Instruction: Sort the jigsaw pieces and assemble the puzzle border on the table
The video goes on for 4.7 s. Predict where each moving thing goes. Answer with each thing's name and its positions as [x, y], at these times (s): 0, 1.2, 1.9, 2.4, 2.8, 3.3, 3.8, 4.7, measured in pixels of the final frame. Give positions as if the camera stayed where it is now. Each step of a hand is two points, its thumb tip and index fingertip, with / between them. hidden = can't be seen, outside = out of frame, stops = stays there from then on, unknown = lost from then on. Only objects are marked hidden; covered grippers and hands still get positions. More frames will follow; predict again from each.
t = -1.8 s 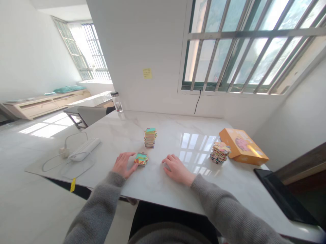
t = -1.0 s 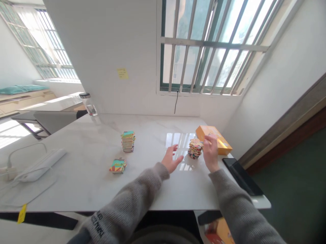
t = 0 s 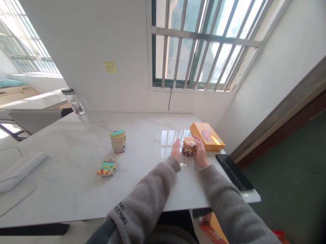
left hand: [179, 142]/[180, 139] [179, 138]/[180, 137] [169, 143]/[172, 141] [129, 149]/[133, 144] [93, 140]/[97, 138] [109, 135]/[118, 133] [111, 135]/[122, 133] [100, 155]/[96, 155]
right hand: [196, 140]/[193, 138] [203, 149]/[201, 146] [198, 154]/[198, 152] [153, 162]/[149, 157] [131, 157]/[128, 148] [128, 133]/[128, 129] [125, 133]/[119, 131] [134, 150]/[134, 144]

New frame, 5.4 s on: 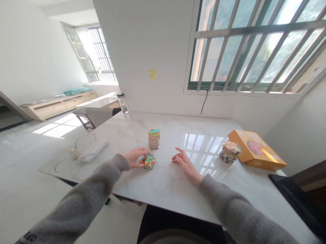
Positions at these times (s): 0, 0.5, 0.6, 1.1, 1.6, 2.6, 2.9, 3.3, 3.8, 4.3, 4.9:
teal and orange striped jigsaw piece: [149, 161] [173, 169] [178, 170] [181, 173] [181, 172] [183, 173] hidden hidden hidden hidden hidden
green and cream jigsaw piece: hidden [149, 160] [149, 160] [149, 160] [150, 163] [179, 170] [183, 171] [183, 173] [182, 173] hidden hidden
orange and yellow jigsaw piece: hidden hidden hidden hidden hidden [149, 160] [149, 160] [151, 163] [150, 161] [181, 172] [184, 173]
left hand: [145, 165]/[145, 160] [171, 178]/[171, 170] [177, 178]/[177, 171] [167, 171]/[171, 165] [142, 165]/[147, 161] [171, 175]/[172, 170] [176, 178]/[177, 173] [152, 169]/[156, 161] [143, 165]/[147, 161] [174, 181]/[177, 174] [179, 175]/[179, 171]
right hand: [177, 156]/[175, 149] [177, 174]/[173, 160] [179, 178]/[176, 167] [183, 178]/[183, 172] [183, 179]/[182, 172] [184, 179]/[183, 171] [186, 179]/[185, 166] [185, 179]/[181, 170] [185, 178]/[181, 170] [187, 181]/[182, 169] [186, 178]/[183, 171]

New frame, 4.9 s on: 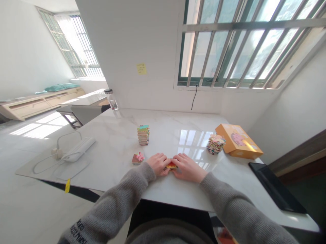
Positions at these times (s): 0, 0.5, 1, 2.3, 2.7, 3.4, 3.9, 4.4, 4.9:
orange and yellow jigsaw piece: [172, 166] [173, 167] [173, 159] [180, 158] [181, 157] [180, 157] [180, 158] [178, 157] [182, 155]
left hand: [168, 169]/[168, 165] [167, 171]/[168, 167] [170, 161]/[172, 155] [179, 163]/[177, 150] [179, 162]/[179, 151] [177, 165]/[176, 155] [178, 164]/[177, 155] [177, 162]/[175, 152] [180, 163]/[179, 147]
right hand: [174, 170]/[171, 164] [176, 171]/[171, 166] [178, 160]/[173, 151] [180, 165]/[178, 151] [183, 162]/[182, 156] [182, 168]/[181, 161] [183, 162]/[181, 156] [184, 160]/[180, 150] [184, 151]/[181, 145]

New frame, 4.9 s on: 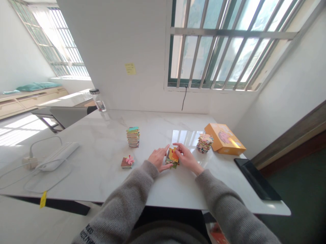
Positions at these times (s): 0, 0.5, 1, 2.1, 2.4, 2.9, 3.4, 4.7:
green and cream jigsaw piece: hidden hidden [172, 161] [180, 153] [180, 152] [179, 153] [178, 154] [171, 154]
orange and yellow jigsaw piece: [173, 156] [173, 157] [167, 150] [164, 157] [164, 158] [163, 158] [162, 160] [177, 170]
left hand: [171, 163]/[170, 147] [170, 164]/[170, 148] [165, 154]/[166, 147] [162, 162]/[162, 156] [160, 162]/[162, 155] [159, 162]/[163, 156] [166, 164]/[162, 157] [165, 161]/[168, 152]
right hand: [175, 151]/[172, 146] [175, 150]/[173, 146] [179, 150]/[176, 147] [179, 156]/[177, 151] [179, 156]/[177, 151] [179, 156]/[177, 149] [178, 157]/[175, 152] [172, 159]/[169, 147]

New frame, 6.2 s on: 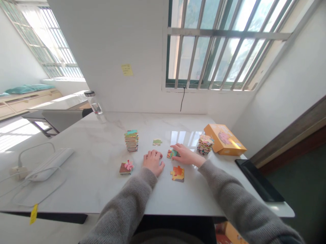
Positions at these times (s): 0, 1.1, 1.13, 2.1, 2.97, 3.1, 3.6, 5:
teal and orange striped jigsaw piece: [172, 154] [164, 165] [163, 165] [154, 175] stops
green and cream jigsaw piece: [157, 142] [157, 142] [157, 142] [157, 142] [157, 142] [157, 142] [157, 142] [151, 139]
orange and yellow jigsaw piece: [178, 174] [178, 174] [178, 174] [178, 174] [179, 176] [184, 175] [196, 174] [194, 175]
plain green jigsaw piece: hidden [173, 156] [174, 156] [179, 144] [181, 143] [181, 143] [181, 143] [183, 139]
left hand: [161, 162]/[162, 158] [165, 170]/[162, 159] [164, 170]/[161, 160] [156, 177]/[153, 168] [156, 178]/[160, 171] [154, 179]/[158, 171] [150, 181]/[155, 170] [161, 147]/[155, 139]
right hand: [173, 158]/[169, 147] [176, 158]/[172, 156] [176, 159]/[172, 156] [182, 147]/[181, 146] [180, 180]/[173, 177] [185, 179]/[178, 177] [197, 177]/[191, 171] [177, 147]/[179, 142]

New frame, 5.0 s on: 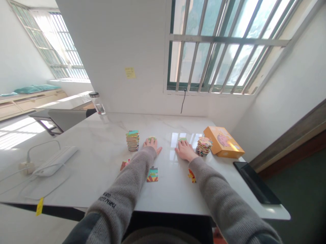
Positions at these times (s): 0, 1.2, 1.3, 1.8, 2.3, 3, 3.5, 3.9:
teal and olive jigsaw piece: [132, 133] [132, 133] [132, 133] [132, 133] [132, 133] [132, 133] [157, 145] [167, 155]
left hand: [161, 147]/[156, 140] [148, 183]/[154, 172] [146, 182]/[153, 171] [145, 181]/[153, 171] [144, 157]/[148, 153] [129, 138]/[129, 135] [153, 152]/[155, 147] [163, 163]/[162, 158]
right hand: [176, 148]/[178, 143] [197, 184]/[192, 169] [195, 183]/[191, 170] [195, 182]/[189, 170] [196, 176]/[193, 163] [197, 175]/[194, 162] [196, 174]/[194, 162] [189, 168]/[186, 161]

